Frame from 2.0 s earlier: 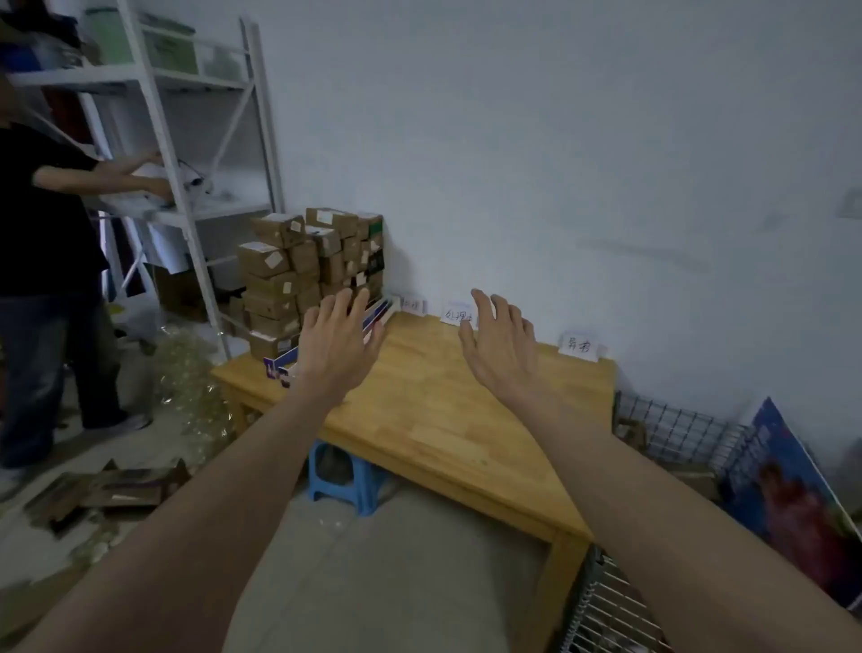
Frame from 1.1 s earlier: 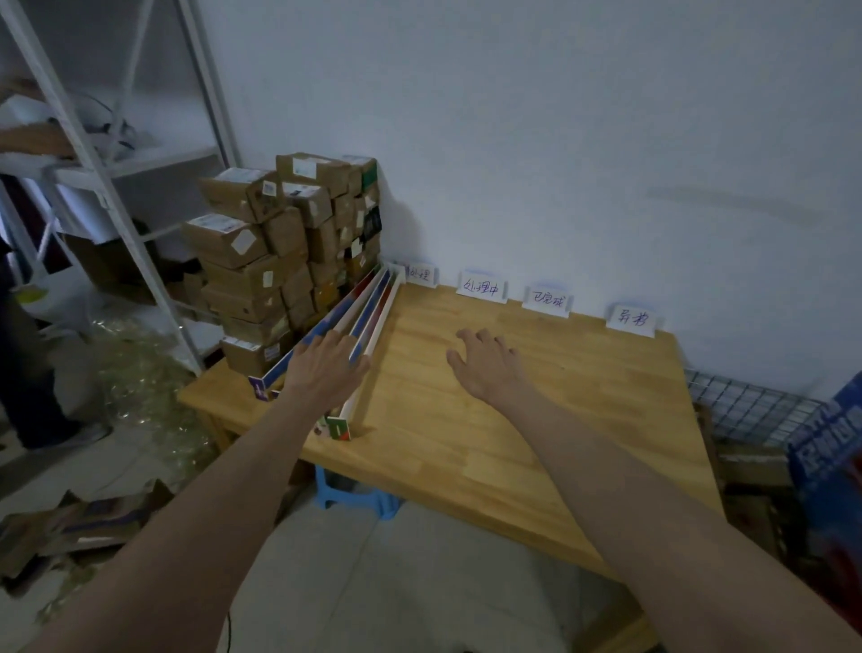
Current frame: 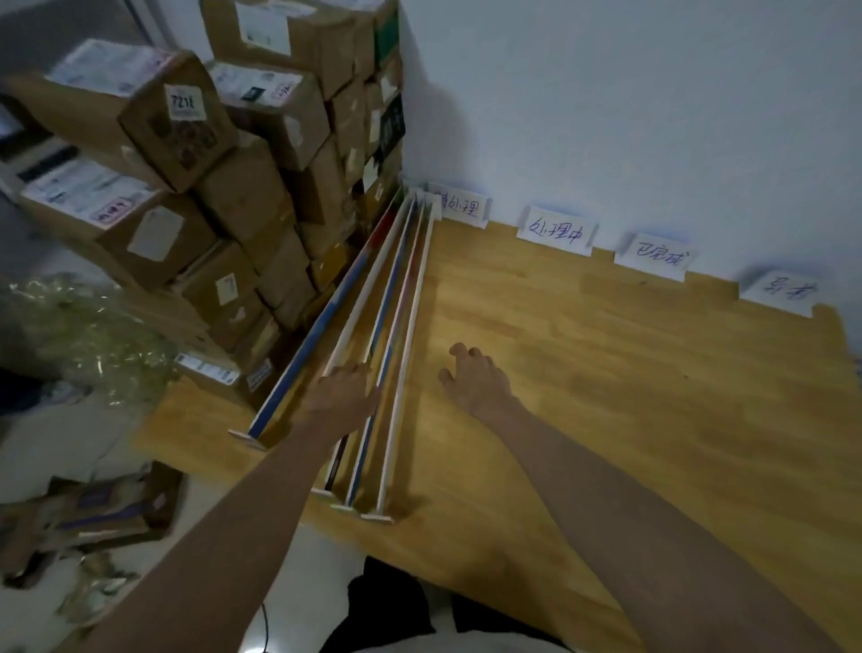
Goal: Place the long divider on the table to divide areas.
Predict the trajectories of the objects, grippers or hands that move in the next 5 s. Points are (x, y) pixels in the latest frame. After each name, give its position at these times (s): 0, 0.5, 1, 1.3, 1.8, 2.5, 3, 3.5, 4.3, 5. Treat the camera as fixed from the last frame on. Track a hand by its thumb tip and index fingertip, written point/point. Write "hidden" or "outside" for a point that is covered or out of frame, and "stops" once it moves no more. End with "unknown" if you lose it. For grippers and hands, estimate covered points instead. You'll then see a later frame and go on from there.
long blue, red and green divider: (411, 330) (411, 330) (420, 325) (428, 323) (483, 333) (654, 399) (778, 440) outside outside outside
long white divider: (393, 327) (393, 327) (398, 322) (396, 322) (421, 330) (551, 365) (636, 388) (702, 425) (711, 433) (709, 432)
left hand: (379, 383)/(371, 375) (383, 399)/(374, 391) (377, 401)/(375, 380) (380, 402)/(375, 382) (406, 423)/(401, 407) (516, 470)/(512, 450) (606, 489)/(601, 468) (718, 536)/(705, 512) (743, 533)/(725, 509) (739, 530)/(719, 500)
right hand: (444, 367)/(453, 354) (395, 375)/(411, 370) (403, 386)/(415, 376) (417, 384)/(425, 375) (483, 408)/(491, 399) (647, 494)/(663, 482) (778, 538)/(794, 530) outside outside outside

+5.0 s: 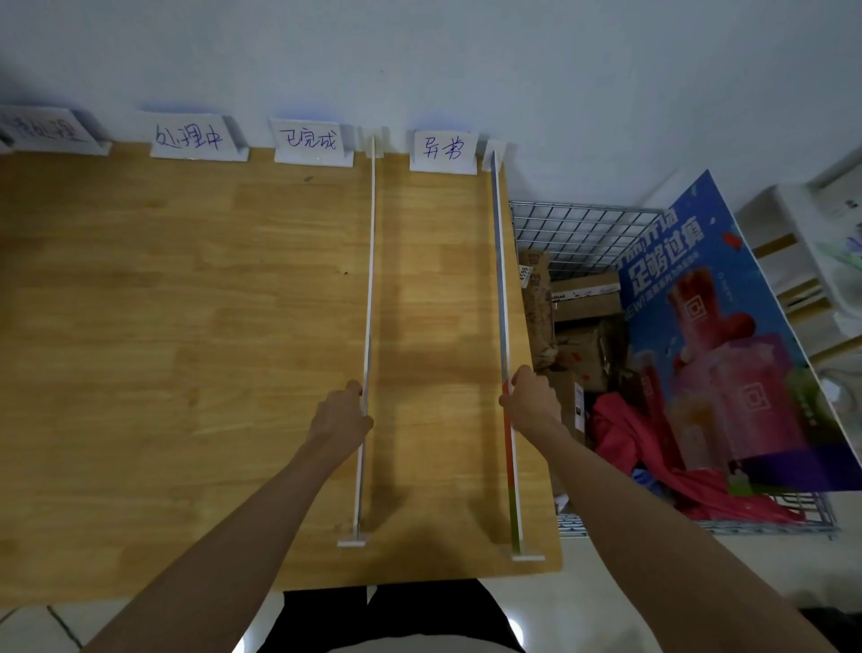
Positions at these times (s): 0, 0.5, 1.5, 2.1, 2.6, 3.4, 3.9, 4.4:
long blue, red and green divider: (504, 330) (511, 326) (449, 324) stops
left hand: (364, 416)/(355, 392) (374, 418)/(362, 394) (301, 350)/(287, 332) (44, 395)/(32, 365) outside outside outside outside
right hand: (507, 393)/(516, 385) (516, 385)/(522, 383) (453, 335)/(462, 310) (237, 356)/(249, 318) outside/(14, 329) outside outside outside

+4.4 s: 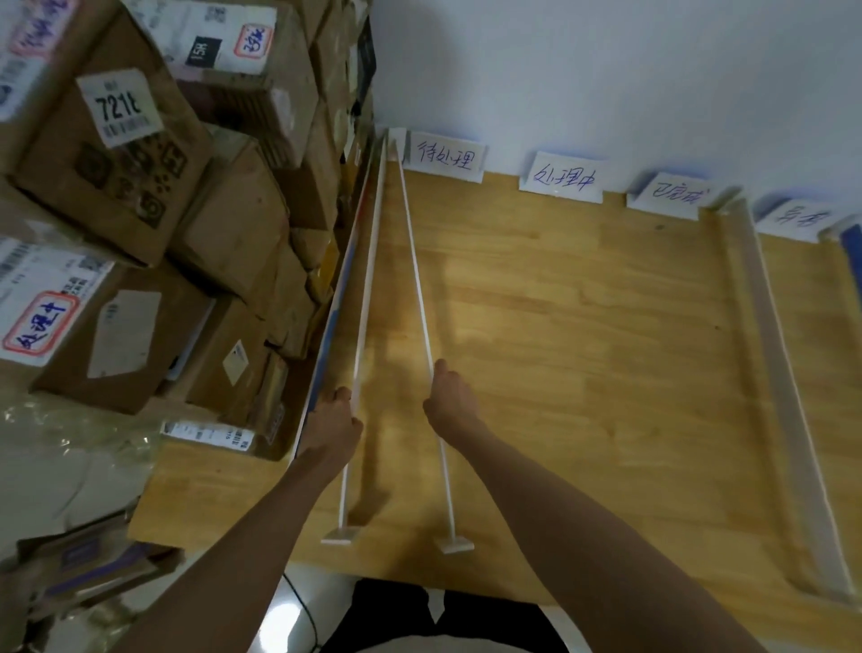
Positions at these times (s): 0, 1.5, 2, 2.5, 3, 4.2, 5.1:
long white divider with printed side: (423, 323) (676, 386) (669, 373) (648, 375) (650, 357) (657, 361) (671, 367)
long white divider: (365, 310) (489, 349) (490, 347) (489, 337) stops
left hand: (354, 416)/(349, 396) (488, 455)/(480, 436) (489, 440)/(479, 420) (492, 432)/(479, 409) (495, 429)/(479, 406) (493, 447)/(478, 403) (486, 449)/(474, 405)
right hand: (438, 395)/(438, 374) (680, 471)/(684, 450) (674, 448)/(674, 430) (637, 455)/(647, 430) (648, 424)/(648, 409) (644, 454)/(645, 427) (659, 463)/(658, 437)

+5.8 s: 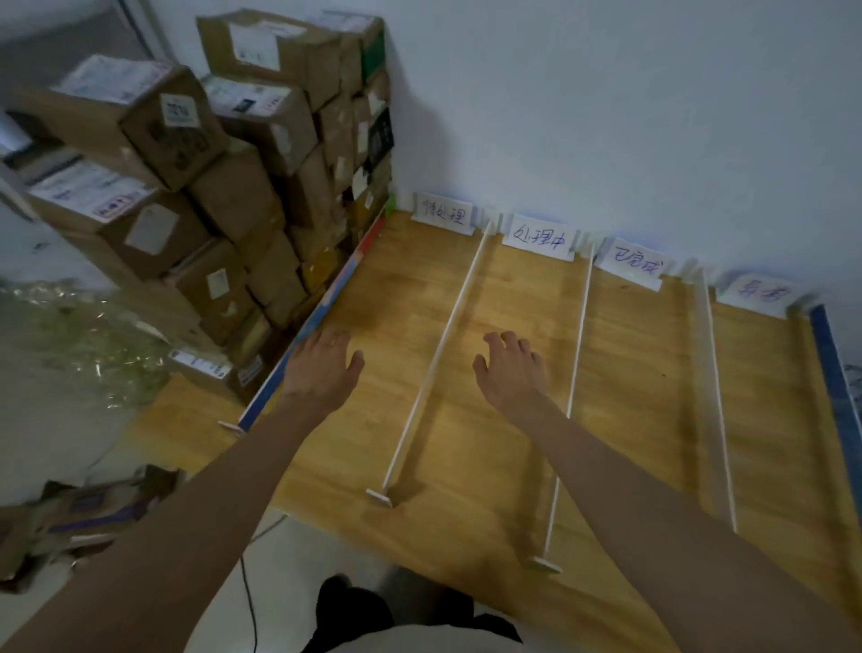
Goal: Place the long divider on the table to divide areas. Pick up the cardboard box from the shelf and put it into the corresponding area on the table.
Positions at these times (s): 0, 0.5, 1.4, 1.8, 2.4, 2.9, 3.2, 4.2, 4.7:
cardboard box with 721 sticker: (128, 118) (128, 118) (128, 118) (128, 113) (67, 59) (239, 128) (323, 262) (397, 302) (427, 263)
left hand: (358, 351)/(347, 335) (244, 373)/(241, 356) outside (32, 82)/(53, 124) outside (135, 93)/(168, 112) (276, 258)/(269, 271) (378, 296)/(369, 301) (410, 256)/(404, 262)
right hand: (480, 354)/(488, 337) (367, 355)/(382, 336) (122, 118)/(184, 118) (144, 77)/(187, 118) (73, 63)/(137, 74) (231, 162)/(245, 184) (323, 287)/(338, 296) (474, 315)/(485, 304) (488, 282)/(501, 276)

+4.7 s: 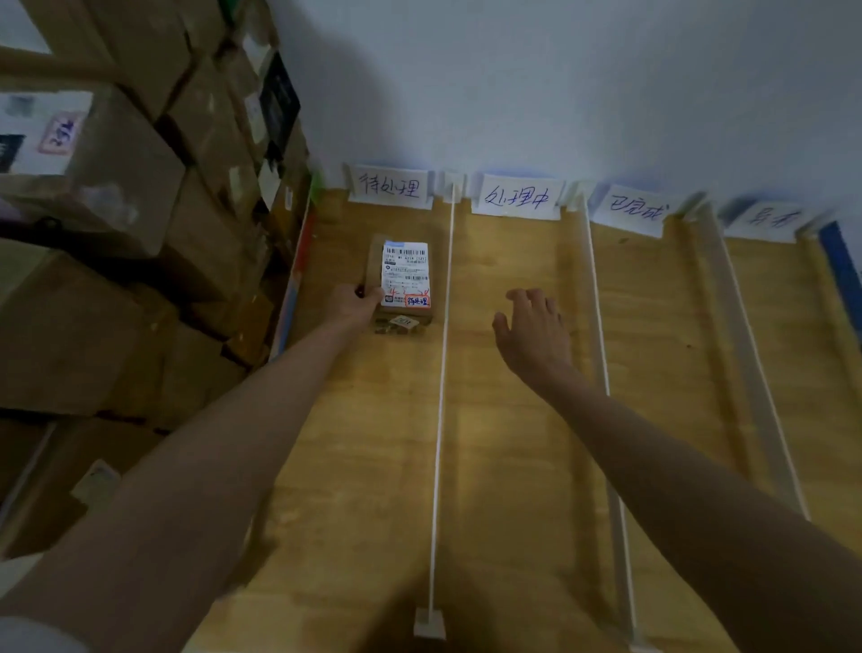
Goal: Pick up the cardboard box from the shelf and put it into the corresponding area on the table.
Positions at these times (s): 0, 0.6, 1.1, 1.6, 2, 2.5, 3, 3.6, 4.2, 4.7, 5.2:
cardboard box with 721 sticker: (403, 284) (415, 263) (423, 233) stops
cardboard box with red-marked white label: outside outside outside outside outside outside outside outside outside outside (537, 541)
left hand: (381, 287)/(373, 292) (397, 278)/(392, 256) (421, 285)/(414, 251) (425, 267)/(413, 240) (396, 341)/(372, 298) (246, 562)/(211, 473) outside outside outside outside/(57, 524) (367, 549)/(334, 483)
right hand: (500, 312)/(511, 294) (510, 303)/(520, 291) (505, 297)/(516, 284) (511, 288)/(524, 264) (512, 338)/(525, 304) (439, 491)/(453, 426) (127, 472)/(195, 392) outside outside outside (568, 573)/(565, 546)

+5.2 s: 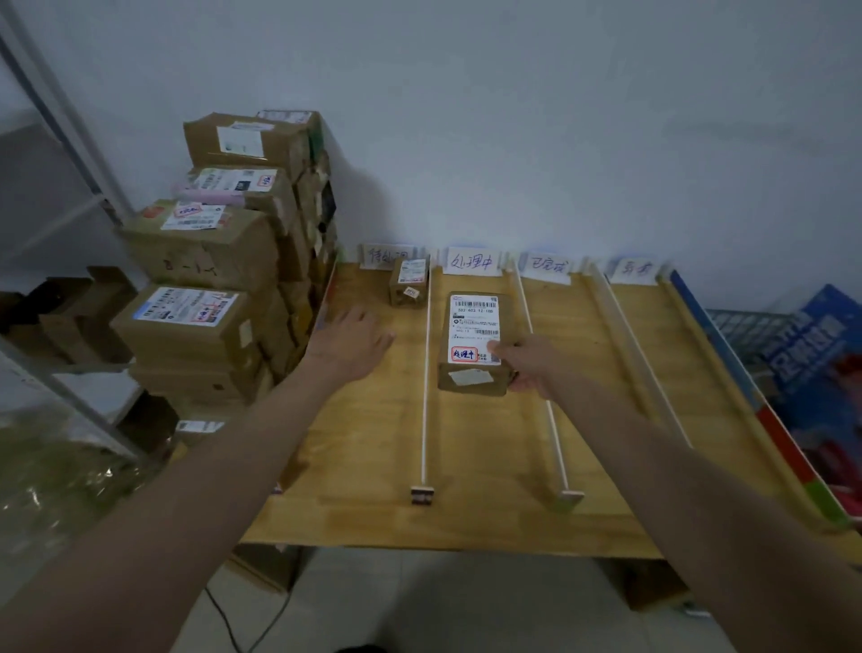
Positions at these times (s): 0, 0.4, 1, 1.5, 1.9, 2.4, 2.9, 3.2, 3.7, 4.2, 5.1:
cardboard box with red-marked white label: (474, 343) (500, 333) (472, 303) (458, 299) (452, 286) stops
left hand: (391, 330)/(372, 321) (427, 323)/(410, 312) (434, 282)/(424, 278) (426, 280)/(417, 277) (424, 285)/(416, 283) (425, 285)/(417, 279) (424, 279)/(414, 279) (411, 292)/(399, 294) (333, 328)/(317, 325) (187, 278)/(167, 270) (147, 220)/(128, 221)
right hand: (487, 344)/(489, 348) (513, 335)/(514, 342) (480, 301)/(483, 309) (466, 297)/(469, 308) (459, 285)/(465, 295) (461, 282)/(475, 286) (476, 272)/(482, 265) (478, 280)/(483, 270) (407, 302)/(415, 293) (297, 265)/(315, 262) (238, 226)/(255, 238)

